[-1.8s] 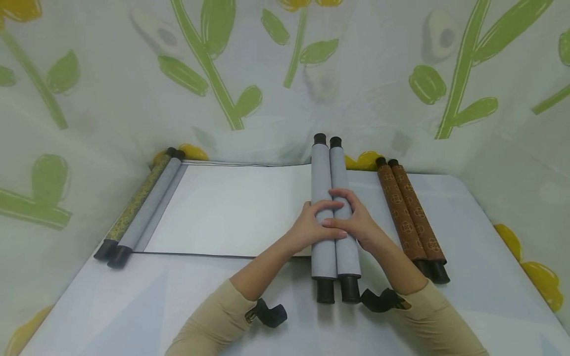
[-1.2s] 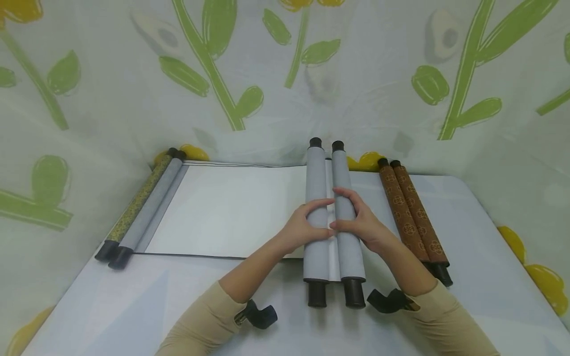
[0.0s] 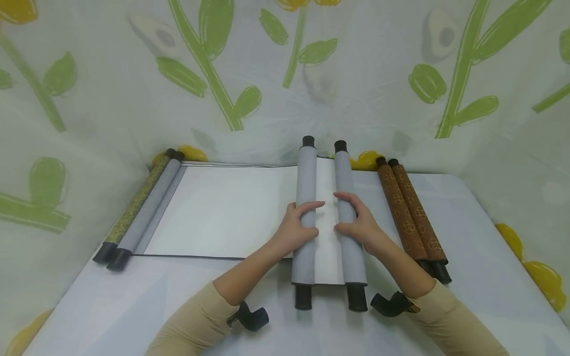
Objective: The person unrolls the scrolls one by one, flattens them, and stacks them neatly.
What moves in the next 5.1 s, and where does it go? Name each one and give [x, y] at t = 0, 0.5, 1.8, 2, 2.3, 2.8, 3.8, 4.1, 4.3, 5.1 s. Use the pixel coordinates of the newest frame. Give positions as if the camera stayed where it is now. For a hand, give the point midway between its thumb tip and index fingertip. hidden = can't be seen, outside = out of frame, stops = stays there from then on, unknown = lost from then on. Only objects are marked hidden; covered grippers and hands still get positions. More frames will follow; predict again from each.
left hand: [319, 217] [318, 219] [308, 219] [304, 218] [299, 215] [300, 216] [291, 216] [286, 216] [282, 216] [280, 215]
right hand: [335, 211] [339, 213] [348, 213] [348, 213] [353, 212] [352, 212] [357, 213] [358, 213] stops

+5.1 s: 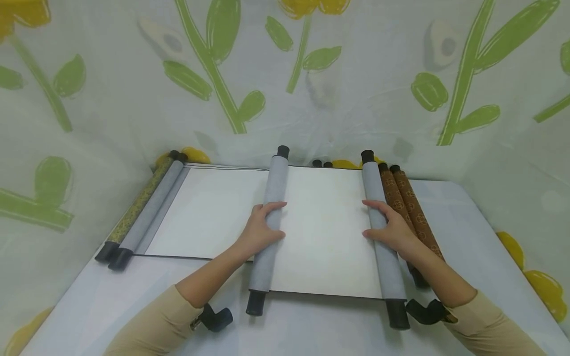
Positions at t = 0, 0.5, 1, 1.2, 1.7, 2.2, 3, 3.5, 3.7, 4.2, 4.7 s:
left hand: [282, 219] [275, 216] [274, 219] [272, 219] [265, 219] [265, 219] [260, 219] [256, 217] [253, 217] [254, 218] [247, 215]
right hand: [363, 217] [373, 215] [370, 219] [371, 219] [377, 217] [376, 219] [375, 219] [379, 218] [385, 217] [384, 217] [389, 215]

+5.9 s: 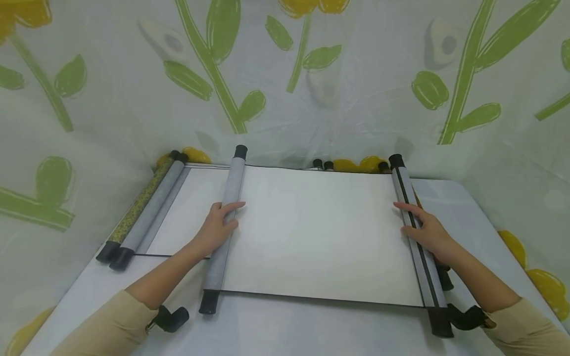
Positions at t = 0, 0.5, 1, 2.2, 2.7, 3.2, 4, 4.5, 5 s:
grey scroll with black ends: [319, 231] [317, 230] [310, 227] [306, 229] [294, 223] [273, 217] [258, 206] [259, 211] [259, 213]
left hand: [236, 212] [236, 212] [225, 208] [213, 210] [196, 204] [179, 201] [169, 187] [174, 194] [177, 199]
right hand: [397, 215] [395, 217] [399, 215] [399, 214] [385, 211] [364, 203] [344, 194] [341, 199] [338, 199]

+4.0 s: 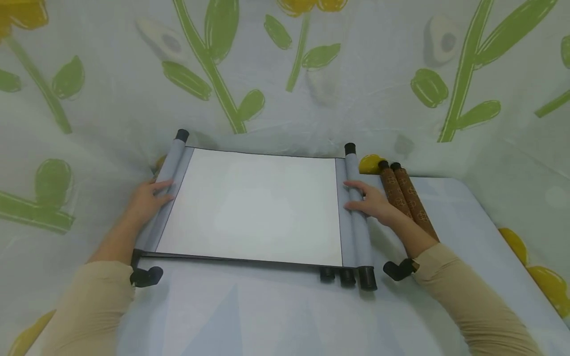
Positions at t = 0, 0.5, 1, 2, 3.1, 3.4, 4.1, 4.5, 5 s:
left hand: [169, 188] [174, 194] [177, 200] [174, 202] [204, 188] [217, 186] [241, 185] [256, 186] [277, 188]
right hand: [345, 193] [341, 198] [338, 198] [348, 200] [369, 189] [385, 191] [408, 203] [409, 209] [409, 209]

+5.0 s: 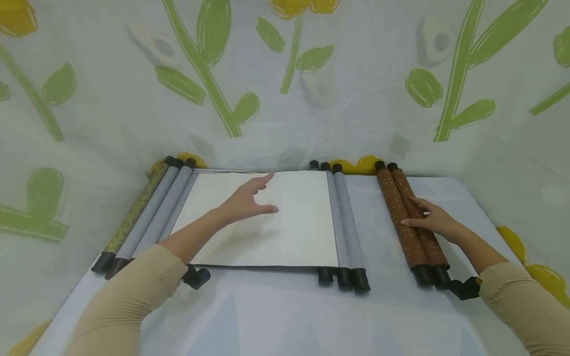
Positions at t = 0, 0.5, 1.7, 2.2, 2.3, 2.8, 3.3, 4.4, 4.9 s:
brown patterned scroll: [411, 217] [411, 217] [411, 217] [411, 217] [411, 217] [409, 215] [403, 218] [398, 217] [395, 214]
left hand: [273, 191] [295, 182] [353, 210] [374, 214] [381, 217] [398, 221] [402, 227] [402, 230] [403, 223]

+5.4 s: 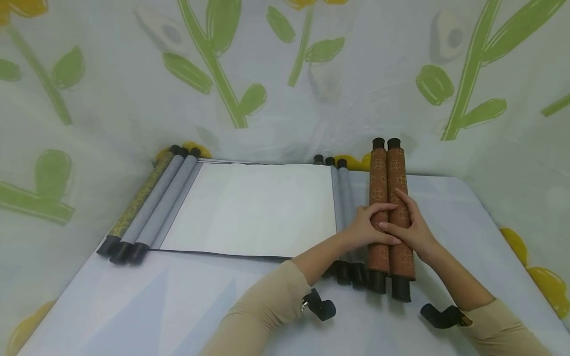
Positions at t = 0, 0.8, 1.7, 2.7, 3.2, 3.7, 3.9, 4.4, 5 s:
brown patterned scroll: [389, 212] [366, 213] [340, 208] [332, 210] [331, 210] [329, 212] stops
left hand: [398, 222] [377, 224] [347, 214] [334, 211] [327, 211] [324, 210] [322, 209] [311, 206] [306, 207]
right hand: [390, 205] [358, 206] [337, 198] [334, 200] [335, 202] [336, 200] [336, 201] [342, 199] [343, 200]

